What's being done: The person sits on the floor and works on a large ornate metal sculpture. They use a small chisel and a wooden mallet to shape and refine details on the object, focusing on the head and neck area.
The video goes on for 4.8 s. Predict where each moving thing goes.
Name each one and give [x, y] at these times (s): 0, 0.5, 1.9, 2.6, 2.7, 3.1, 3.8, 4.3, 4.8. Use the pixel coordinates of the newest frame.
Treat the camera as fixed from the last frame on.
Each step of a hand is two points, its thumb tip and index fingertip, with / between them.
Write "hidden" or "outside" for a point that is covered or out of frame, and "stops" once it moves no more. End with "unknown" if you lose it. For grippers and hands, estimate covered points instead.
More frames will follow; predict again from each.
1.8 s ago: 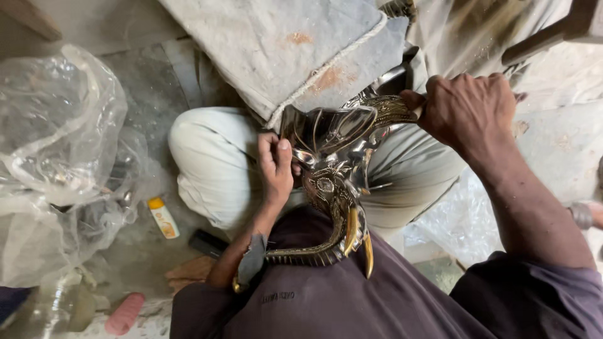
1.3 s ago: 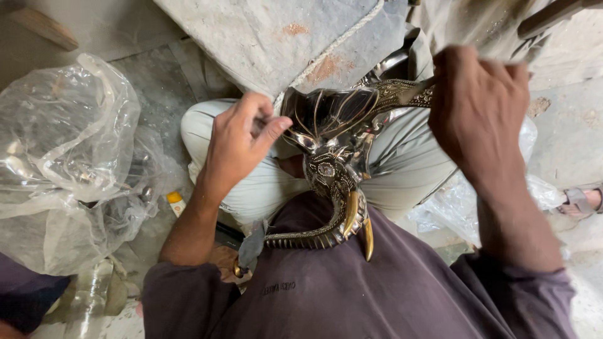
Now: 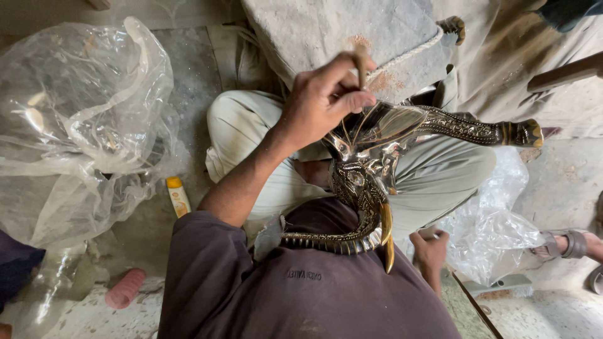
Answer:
small metal chisel: [361, 72] [392, 93] [369, 103] [351, 84] [359, 88] [378, 87] [402, 108] [362, 90] [334, 101]
wooden mallet bar: hidden [580, 152] [506, 117] [534, 102] [532, 98] [515, 108] [485, 155] [535, 124] [482, 90]
left hand: [370, 95]/[367, 68] [388, 115]/[408, 80] [370, 121]/[376, 90] [367, 98]/[357, 86] [371, 100]/[363, 83] [381, 106]/[384, 75] [379, 103]/[402, 93] [370, 107]/[364, 82] [352, 100]/[342, 94]
right hand: [414, 235]/[436, 233] [515, 184]/[558, 173] [515, 139]/[527, 119] [581, 141]/[584, 101] [579, 127]/[584, 93] [525, 125]/[546, 90] [488, 162]/[515, 137] [538, 126]/[562, 96] [464, 77]/[476, 46]

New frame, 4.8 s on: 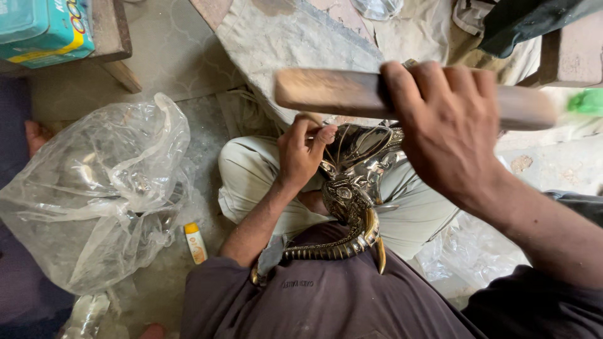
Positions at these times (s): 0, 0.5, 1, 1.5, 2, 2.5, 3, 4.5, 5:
small metal chisel: [317, 130] [321, 137] [354, 125] [322, 112] [334, 117] [311, 131] hidden [327, 120] [327, 126]
wooden mallet bar: [415, 98] [414, 108] [471, 136] [472, 122] [460, 71] [429, 79] [400, 93] [470, 119] [445, 94]
left hand: [331, 127]/[323, 124] [338, 139]/[331, 129] [358, 143]/[363, 120] [340, 120]/[334, 109] [342, 132]/[338, 115] [322, 130]/[315, 129] [323, 137]/[317, 136] [336, 132]/[330, 119] [336, 132]/[327, 123]
right hand: [400, 91]/[400, 69] [422, 108]/[398, 68] [486, 145]/[497, 103] [473, 122]/[483, 92] [453, 110]/[469, 68] [370, 89]/[362, 61] [358, 115]/[332, 81] [469, 116]/[468, 86] [414, 88]/[397, 68]

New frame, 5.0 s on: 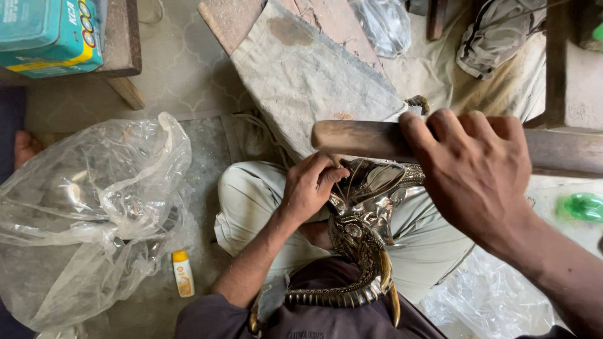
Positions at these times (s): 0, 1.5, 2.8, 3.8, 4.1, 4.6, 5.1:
small metal chisel: [337, 164] [360, 178] [344, 148] [369, 168] [366, 190] [336, 156] [344, 162]
wooden mallet bar: [462, 147] [454, 202] [458, 153] [471, 183] [456, 225] [477, 182] [448, 158]
left hand: [346, 171]/[337, 161] [345, 182]/[358, 168] [355, 166]/[347, 150] [361, 172]/[373, 161] [356, 177]/[372, 180] [350, 170]/[338, 161] [352, 173]/[346, 161]
right hand: [430, 138]/[413, 117] [467, 209]/[466, 181] [475, 159]/[462, 114] [476, 207]/[494, 172] [458, 224]/[480, 206] [485, 204]/[512, 174] [464, 165]/[454, 129]

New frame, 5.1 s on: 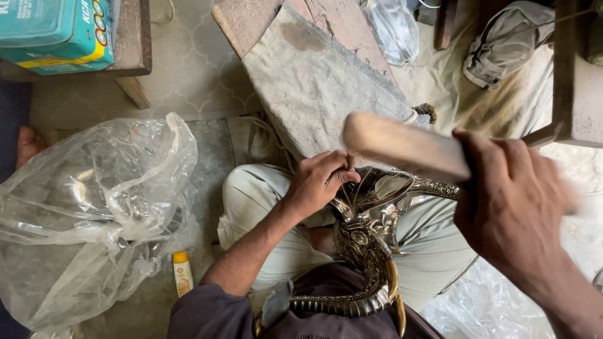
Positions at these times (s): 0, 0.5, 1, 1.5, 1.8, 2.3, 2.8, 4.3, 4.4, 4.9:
small metal chisel: [351, 165] [320, 157] [348, 164] [350, 165] [350, 165] [348, 166] hidden hidden hidden hidden
wooden mallet bar: [457, 162] [457, 169] [498, 155] [498, 163] [487, 166] [486, 175] [490, 177] [477, 178] [472, 175] [446, 167]
left hand: [358, 176]/[352, 163] [343, 164]/[332, 148] [363, 168]/[353, 157] [363, 167]/[355, 161] [362, 167]/[354, 159] [360, 169]/[356, 157] [354, 173]/[348, 162] [354, 177]/[350, 166] stops
right hand: [472, 170]/[464, 134] [474, 178]/[470, 133] [497, 151]/[506, 118] [484, 153]/[478, 127] [479, 160]/[473, 139] [486, 180]/[473, 151] [484, 172]/[487, 146] [466, 175]/[463, 153] [463, 172]/[464, 150] [463, 177]/[460, 150]

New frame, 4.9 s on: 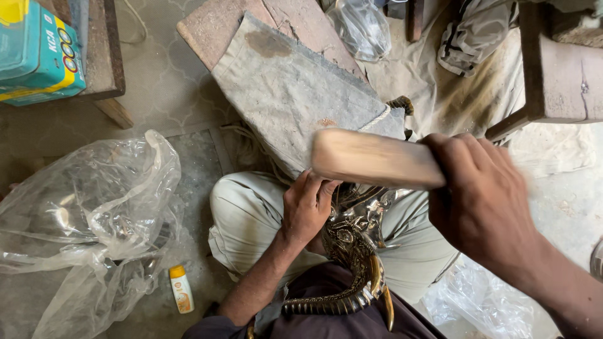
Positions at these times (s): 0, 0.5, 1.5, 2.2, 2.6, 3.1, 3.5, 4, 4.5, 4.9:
wooden mallet bar: [419, 165] [430, 175] [432, 178] [452, 183] [444, 181] [456, 185] [445, 180] [436, 174] [402, 180] [407, 179]
left hand: [334, 183]/[329, 170] [334, 185]/[328, 169] [331, 186]/[324, 175] [330, 187]/[325, 176] [330, 190]/[322, 176] [331, 191]/[326, 181] [325, 193]/[314, 179] [328, 193]/[323, 184] [329, 192]/[325, 190] [327, 190]/[325, 184]
right hand: [437, 173]/[431, 147] [445, 176]/[431, 150] [431, 168]/[420, 151] [440, 182]/[425, 154] [443, 176]/[437, 152] [448, 183]/[431, 159] [432, 180]/[428, 152] [416, 172]/[397, 146] [421, 178]/[403, 152] [426, 180]/[408, 150]

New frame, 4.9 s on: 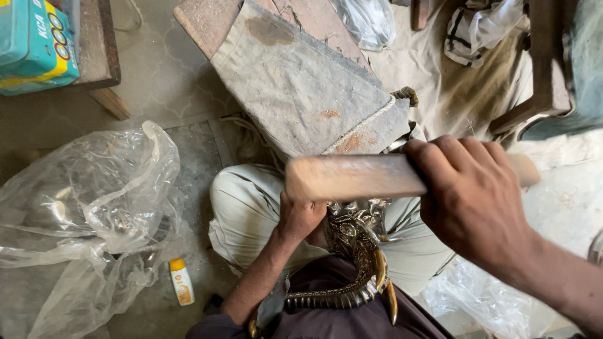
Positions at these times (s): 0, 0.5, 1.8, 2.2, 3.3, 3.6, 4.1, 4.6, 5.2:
wooden mallet bar: [413, 175] [439, 186] [436, 166] [439, 165] [438, 174] [435, 176] [448, 180] [444, 174] [448, 165]
left hand: [329, 185]/[326, 179] [330, 185]/[327, 174] [327, 176]/[320, 168] [329, 180]/[322, 167] [329, 184]/[325, 180] [327, 184]/[324, 181] [327, 184]/[325, 171] [333, 175]/[328, 163] [335, 176]/[331, 166]
right hand: [432, 177]/[414, 145] [440, 184]/[426, 157] [445, 157]/[418, 131] [436, 159]/[417, 130] [435, 170]/[410, 150] [431, 175]/[413, 149] [438, 185]/[418, 148] [447, 170]/[441, 143] [449, 176]/[431, 137]

